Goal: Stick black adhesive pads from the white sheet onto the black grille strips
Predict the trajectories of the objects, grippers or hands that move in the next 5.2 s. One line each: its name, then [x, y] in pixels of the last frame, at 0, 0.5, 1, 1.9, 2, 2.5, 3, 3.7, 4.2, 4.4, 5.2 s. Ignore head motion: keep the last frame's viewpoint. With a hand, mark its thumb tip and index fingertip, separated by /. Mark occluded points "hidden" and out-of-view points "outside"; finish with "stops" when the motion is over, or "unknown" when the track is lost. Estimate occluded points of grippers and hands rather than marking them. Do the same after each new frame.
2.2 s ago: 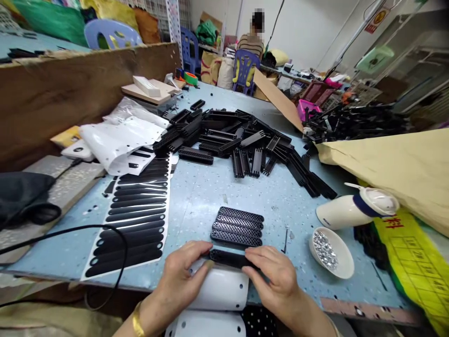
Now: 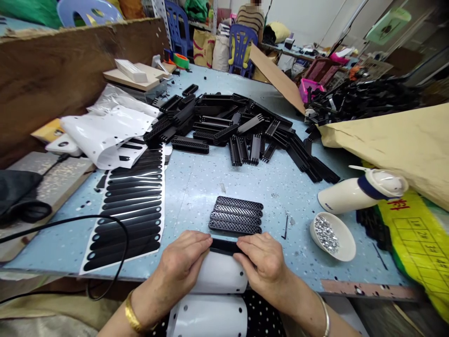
black grille strip: [225, 248] [227, 249] [235, 249] [238, 249] [238, 248] [242, 248] [242, 248] [243, 247] [246, 247] [243, 247] [260, 251]
black adhesive pad: [225, 245] [228, 246] [235, 246] [238, 246] [238, 246] [243, 245] [244, 244] [244, 244] [247, 244] [244, 244] [265, 250]
left hand: [205, 248]/[219, 244] [206, 249]/[217, 241] [206, 248]/[219, 241] [207, 247]/[221, 242] [207, 248]/[220, 241] [209, 247]/[221, 241] [208, 248]/[221, 242] [208, 250]/[221, 243] [207, 249]/[220, 242] [210, 250]/[218, 243] [243, 250]/[256, 247]
right hand: [241, 250]/[232, 248] [240, 250]/[234, 247] [247, 254]/[242, 245] [253, 252]/[244, 246] [252, 251]/[247, 247] [266, 249]/[263, 255] [265, 245]/[263, 250] [266, 246]/[264, 254] [271, 244]/[268, 255] [275, 250]/[268, 243] [262, 254]/[257, 248]

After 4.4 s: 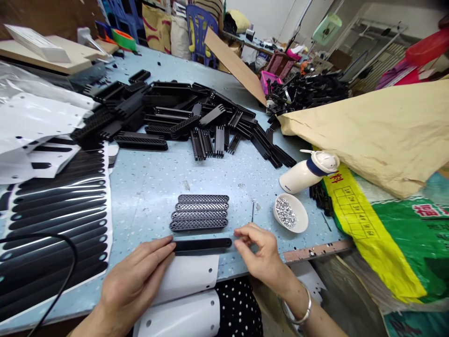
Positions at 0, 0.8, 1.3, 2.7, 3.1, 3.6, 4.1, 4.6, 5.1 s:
white adhesive pad sheet: [186, 286] [186, 286] [186, 286] outside [204, 336] outside outside outside outside
black grille strip: [201, 248] [211, 248] [214, 247] [197, 252] stops
black adhesive pad: [201, 244] [215, 245] [218, 244] [196, 250] stops
left hand: [169, 258]/[179, 248] [206, 249]/[220, 243] [207, 249]/[220, 241] outside/[150, 323] outside outside/[171, 315] outside outside outside
right hand: [239, 241]/[233, 235] [227, 248]/[221, 244] [227, 251]/[224, 237] [222, 302]/[221, 315] [251, 306]/[260, 328] outside [298, 243]/[290, 235] [291, 323]/[292, 320] outside

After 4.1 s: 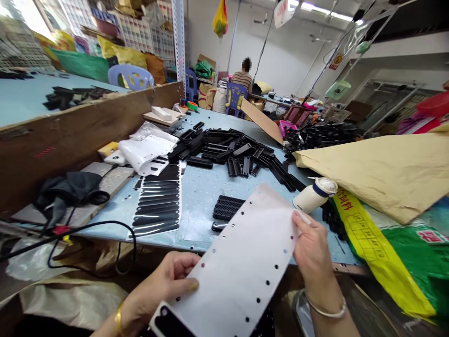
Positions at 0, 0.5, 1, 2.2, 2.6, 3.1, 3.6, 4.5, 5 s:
white adhesive pad sheet: [235, 267] [221, 319] [204, 298] [225, 296] [224, 288] [219, 276] [232, 261] stops
black adhesive pad: [172, 325] outside [199, 299] [230, 267] [236, 255] [234, 248] [232, 223] [248, 212] [243, 210]
left hand: [203, 284]/[211, 272] [189, 333]/[205, 317] [176, 288]/[180, 295] [214, 264]/[210, 272] [229, 255]/[227, 263] [225, 250]/[224, 259] [223, 227]/[220, 233] [216, 214]/[214, 208] [218, 211]/[217, 212]
right hand: [292, 211]/[290, 212] [297, 293]/[298, 295] [212, 299]/[209, 305] [251, 277]/[246, 283] [236, 259]/[229, 249] [236, 240]/[233, 253] [233, 225]/[228, 219] [253, 215]/[250, 213] [249, 214]/[246, 210]

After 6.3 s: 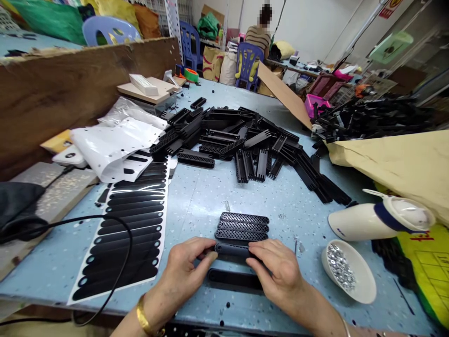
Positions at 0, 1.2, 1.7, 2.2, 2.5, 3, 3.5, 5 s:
black grille strip: [235, 254] [236, 252] [235, 250] [235, 251] [235, 251] [241, 252] [256, 255] [241, 252]
black adhesive pad: [236, 250] [236, 248] [237, 247] [236, 248] [236, 248] [242, 250] [264, 255] [263, 252]
thin black hex key: [295, 247] [295, 247] [295, 247] [295, 247] [295, 247] [295, 247] [296, 244] [280, 257]
left hand: [214, 251]/[221, 246] [215, 251]/[223, 245] [217, 251]/[224, 247] [219, 251]/[225, 247] [218, 251]/[224, 246] [217, 251]/[219, 241] [253, 265]/[261, 261] [255, 259]/[268, 259]
right hand: [253, 257]/[245, 252] [252, 254]/[244, 252] [251, 254]/[243, 250] [254, 257]/[244, 253] [254, 261]/[247, 252] [277, 253]/[268, 252] [296, 251]/[296, 259] [294, 259]/[286, 266]

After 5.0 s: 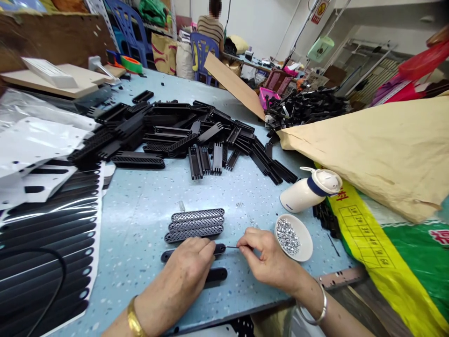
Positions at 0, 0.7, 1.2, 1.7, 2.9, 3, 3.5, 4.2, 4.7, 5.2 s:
black grille strip: [195, 254] [195, 256] [194, 257] [185, 265] [190, 264] [190, 264] [190, 263] [192, 261] stops
black adhesive pad: [216, 248] [217, 251] [216, 252] [186, 260] [191, 259] stops
thin black hex key: [234, 247] [241, 251] [235, 236] hidden hidden hidden hidden hidden hidden hidden
left hand: [207, 257]/[221, 253] [211, 255]/[221, 254] [211, 256]/[221, 256] [155, 270]/[166, 261] [165, 266]/[177, 263] stops
right hand: [244, 246]/[237, 255] [232, 250]/[231, 265] [232, 248]/[228, 255] [224, 249]/[226, 262] [228, 251]/[235, 263] [228, 251]/[234, 263] [227, 247]/[237, 260] [229, 249]/[232, 265] [229, 250]/[230, 267] [232, 242]/[231, 252]

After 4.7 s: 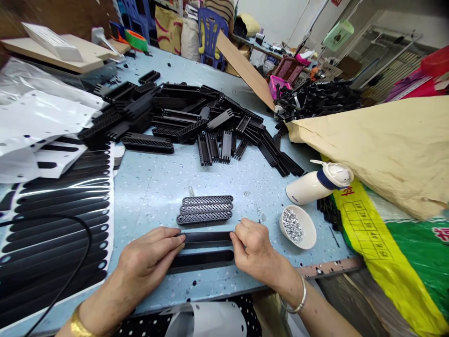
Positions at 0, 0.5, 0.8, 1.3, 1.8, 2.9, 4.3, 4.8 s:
white adhesive pad sheet: [207, 319] [207, 319] [207, 319] [207, 319] [207, 319] [207, 319] outside outside
black grille strip: [205, 241] [207, 242] [207, 260] [174, 292] [108, 304] [158, 321] hidden hidden
black adhesive pad: [206, 237] [208, 239] [208, 257] [174, 287] [106, 300] [149, 319] hidden hidden
left hand: [180, 243]/[189, 241] [180, 244]/[190, 241] [180, 244]/[189, 244] [172, 249]/[181, 240] [170, 253]/[180, 246] [156, 255]/[171, 239] unknown
right hand: [238, 233]/[238, 249] [240, 226]/[238, 236] [230, 231]/[232, 244] [209, 238]/[206, 237] [193, 240]/[194, 247] [200, 236]/[194, 237] unknown

